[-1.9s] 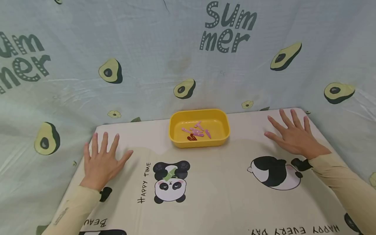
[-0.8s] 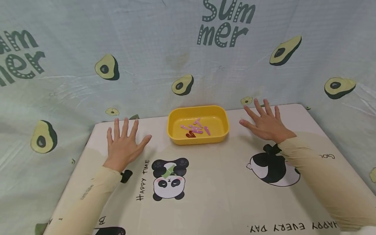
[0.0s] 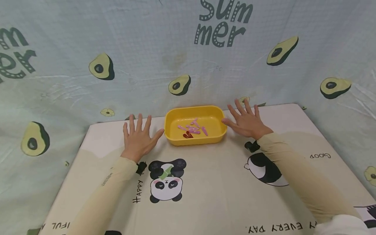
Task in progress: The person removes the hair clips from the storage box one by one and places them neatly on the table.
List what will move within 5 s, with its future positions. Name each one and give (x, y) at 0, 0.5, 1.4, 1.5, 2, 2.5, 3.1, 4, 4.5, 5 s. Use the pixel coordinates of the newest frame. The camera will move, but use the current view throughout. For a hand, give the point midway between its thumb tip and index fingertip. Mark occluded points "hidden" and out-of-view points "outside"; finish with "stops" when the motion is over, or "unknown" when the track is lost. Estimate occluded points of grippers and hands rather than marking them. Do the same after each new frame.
yellow plastic storage box: (196, 125) (196, 125) (196, 125) (196, 125) (195, 125) (195, 125) (194, 126) (194, 128) (194, 130) (194, 133)

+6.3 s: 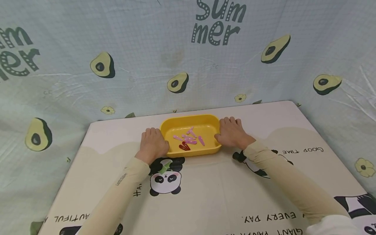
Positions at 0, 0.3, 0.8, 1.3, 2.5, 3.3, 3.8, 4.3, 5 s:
yellow plastic storage box: (191, 136) (190, 138) (188, 141) (186, 144) (181, 155) (177, 161) stops
left hand: (158, 140) (157, 143) (155, 146) (152, 150) (145, 161) (141, 166) (139, 168) (138, 169) (139, 159)
right hand: (217, 131) (217, 133) (215, 136) (214, 139) (211, 150) (209, 157) (208, 159) (207, 158) (196, 145)

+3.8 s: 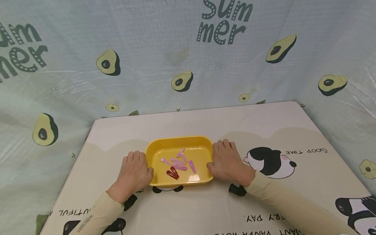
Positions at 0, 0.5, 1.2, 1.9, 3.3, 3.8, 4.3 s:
left hand: (143, 165) (141, 166) (142, 157) stops
right hand: (211, 157) (210, 157) (200, 143) (185, 152) (186, 162) (186, 164) (183, 160)

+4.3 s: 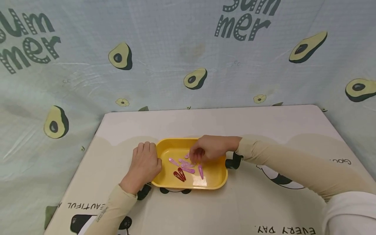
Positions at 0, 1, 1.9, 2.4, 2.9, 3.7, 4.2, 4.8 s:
pink snap hair clip: (201, 172) (201, 172) (200, 172) (198, 168) (198, 168) (198, 165) (201, 162) (206, 157)
right hand: (194, 162) (193, 168) (196, 169) (194, 169) (194, 169) (194, 162) (196, 158) (201, 153)

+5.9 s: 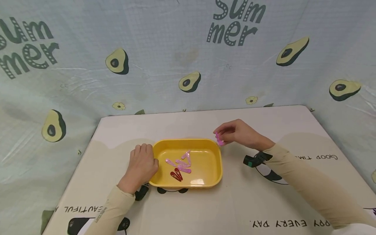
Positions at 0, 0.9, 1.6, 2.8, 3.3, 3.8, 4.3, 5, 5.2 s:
pink snap hair clip: (219, 139) (232, 141) (231, 146) (231, 147) (232, 148) (231, 148) stops
right hand: (215, 136) (228, 138) (228, 142) (228, 145) (229, 145) (229, 145) (230, 142) (229, 137) (228, 133)

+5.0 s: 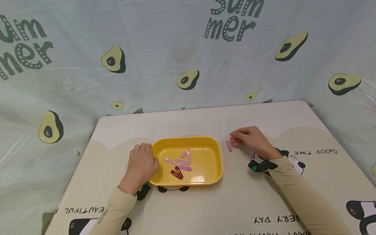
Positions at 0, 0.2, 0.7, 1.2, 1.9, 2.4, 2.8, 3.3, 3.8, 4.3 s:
right hand: (229, 134) (228, 131) (216, 128) (197, 131) (180, 142) (178, 149) (178, 153) (181, 153) stops

